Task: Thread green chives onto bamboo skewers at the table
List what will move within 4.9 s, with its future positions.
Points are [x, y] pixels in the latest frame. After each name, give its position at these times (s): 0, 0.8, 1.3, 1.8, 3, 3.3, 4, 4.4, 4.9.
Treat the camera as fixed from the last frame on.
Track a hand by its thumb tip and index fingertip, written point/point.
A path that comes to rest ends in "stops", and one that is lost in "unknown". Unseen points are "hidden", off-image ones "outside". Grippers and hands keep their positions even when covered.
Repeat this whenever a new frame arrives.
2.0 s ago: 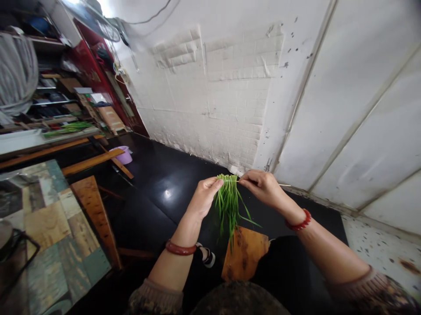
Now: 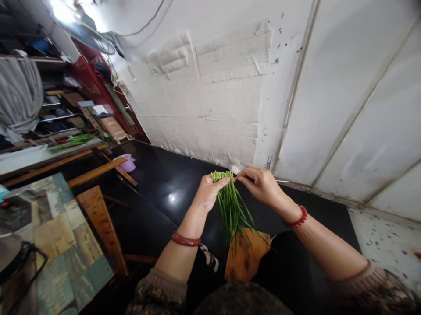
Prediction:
bamboo skewer threaded with green chives: [227, 192] [230, 192] [226, 191] [222, 192] [221, 193] [221, 193] [219, 193] [215, 192] [207, 183]
left hand: [231, 179]/[232, 177] [228, 179]/[229, 180] [223, 179]/[227, 181] [221, 184]/[225, 181] [215, 191]/[216, 187] [215, 191]/[213, 191] [215, 189]/[218, 184] [210, 184]/[211, 191] [204, 175]/[210, 175]
right hand: [240, 177]/[238, 182] [244, 178]/[242, 184] [241, 178]/[241, 183] [235, 177]/[235, 182] [235, 178]/[234, 182] [235, 179]/[234, 183] [231, 180]/[231, 184] [226, 179]/[226, 182] [218, 172]/[217, 176]

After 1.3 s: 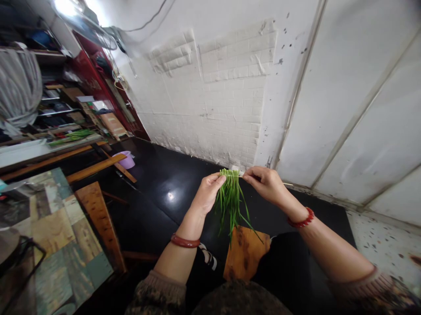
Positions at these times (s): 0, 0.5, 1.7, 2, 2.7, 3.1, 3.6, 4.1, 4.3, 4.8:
bamboo skewer threaded with green chives: [230, 190] [226, 190] [224, 191] [224, 192] [223, 191] [218, 191] [210, 181] [213, 160] [199, 145] [134, 100]
left hand: [228, 178]/[231, 179] [225, 182]/[228, 180] [218, 189]/[219, 185] [218, 190]/[216, 189] [218, 188]/[221, 182] [213, 182]/[213, 190] [207, 173]/[213, 174] [211, 159]/[214, 161] [198, 144]/[201, 145] [134, 98]/[140, 99]
right hand: [245, 177]/[244, 182] [239, 176]/[239, 181] [239, 177]/[238, 181] [238, 178]/[237, 182] [235, 179]/[235, 183] [230, 178]/[229, 181] [220, 171]/[220, 175] [217, 155]/[216, 156] [203, 140]/[202, 141] [135, 95]/[139, 96]

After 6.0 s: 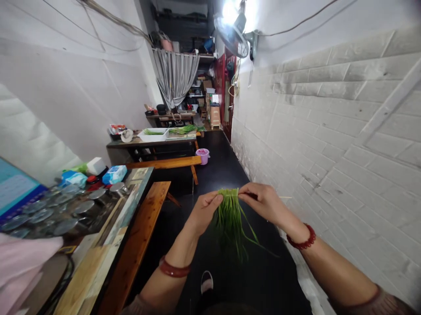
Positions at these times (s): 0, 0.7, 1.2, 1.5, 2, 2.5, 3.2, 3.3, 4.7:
bamboo skewer threaded with green chives: [229, 207] [212, 150] [227, 130] [219, 121] [216, 114] [217, 108] [204, 106] [203, 105] [185, 106]
left hand: [223, 196]/[228, 201] [213, 148]/[215, 149] [228, 127]/[228, 132] [221, 123]/[222, 125] [217, 116]/[217, 119] [217, 110]/[217, 112] [205, 109]/[204, 109] [204, 109]/[203, 108] [187, 110]/[185, 112]
right hand: [240, 195]/[238, 199] [218, 145]/[217, 147] [227, 126]/[227, 127] [221, 118]/[221, 119] [218, 110]/[217, 111] [217, 105]/[216, 105] [204, 102]/[204, 102] [203, 102]/[203, 102] [182, 102]/[182, 102]

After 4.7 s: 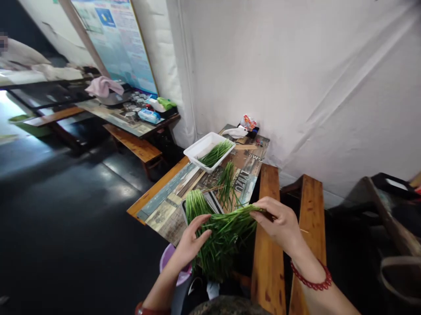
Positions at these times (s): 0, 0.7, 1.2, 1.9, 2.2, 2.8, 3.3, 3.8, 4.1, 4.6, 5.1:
bamboo skewer threaded with green chives: [230, 226] [235, 232] [241, 183] [241, 175] [243, 175] [247, 167] stops
left hand: [210, 229]/[211, 216] [233, 250]/[228, 222] [239, 193]/[234, 187] [239, 179]/[234, 179] [241, 180]/[235, 179] [237, 166]/[237, 166] [238, 163]/[237, 162] [240, 156]/[239, 158] stops
right hand: [251, 212]/[249, 213] [247, 217]/[245, 218] [243, 170]/[243, 174] [240, 165]/[243, 168] [243, 166]/[244, 168] [246, 161]/[246, 163] [246, 160]/[244, 162] [244, 157]/[241, 158] stops

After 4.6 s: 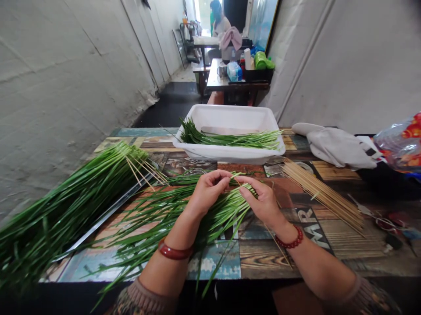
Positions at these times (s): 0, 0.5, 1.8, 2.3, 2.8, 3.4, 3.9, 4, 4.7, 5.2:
single green chive stalk: [206, 188] [207, 188] [206, 189] [207, 189] [207, 191] [211, 197] hidden hidden hidden hidden
left hand: [233, 179]/[234, 179] [235, 180]/[235, 180] [233, 181]/[233, 183] [234, 182]/[234, 186] [236, 184]/[234, 189] [240, 190]/[239, 193] [240, 191]/[238, 196] [238, 188]/[239, 190] [228, 188]/[233, 186] [225, 181]/[227, 184]
right hand: [241, 189]/[234, 181] [241, 189]/[234, 182] [241, 189]/[238, 177] [242, 190]/[239, 176] [242, 190]/[240, 179] [256, 177]/[243, 181] [247, 181]/[243, 190] [243, 187]/[244, 193] [244, 195]/[247, 200] [242, 190]/[243, 194]

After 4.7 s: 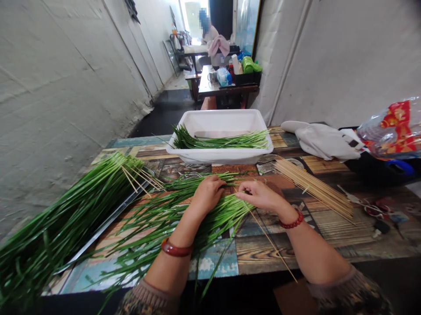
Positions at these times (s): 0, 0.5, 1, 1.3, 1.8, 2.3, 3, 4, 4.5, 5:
single green chive stalk: [201, 183] [198, 184] [199, 187] [199, 187] [200, 190] stops
left hand: [222, 189]/[227, 187] [219, 182]/[221, 185] [220, 180]/[224, 179] [218, 183]/[224, 183] [223, 182]/[227, 183] stops
right hand: [237, 194]/[240, 199] [235, 189]/[237, 193] [233, 186]/[230, 182] [233, 186]/[230, 179] [233, 186]/[230, 184] [232, 186]/[229, 186] [232, 186]/[227, 185] [232, 187]/[228, 186] [231, 191]/[228, 184] [231, 190]/[226, 182]

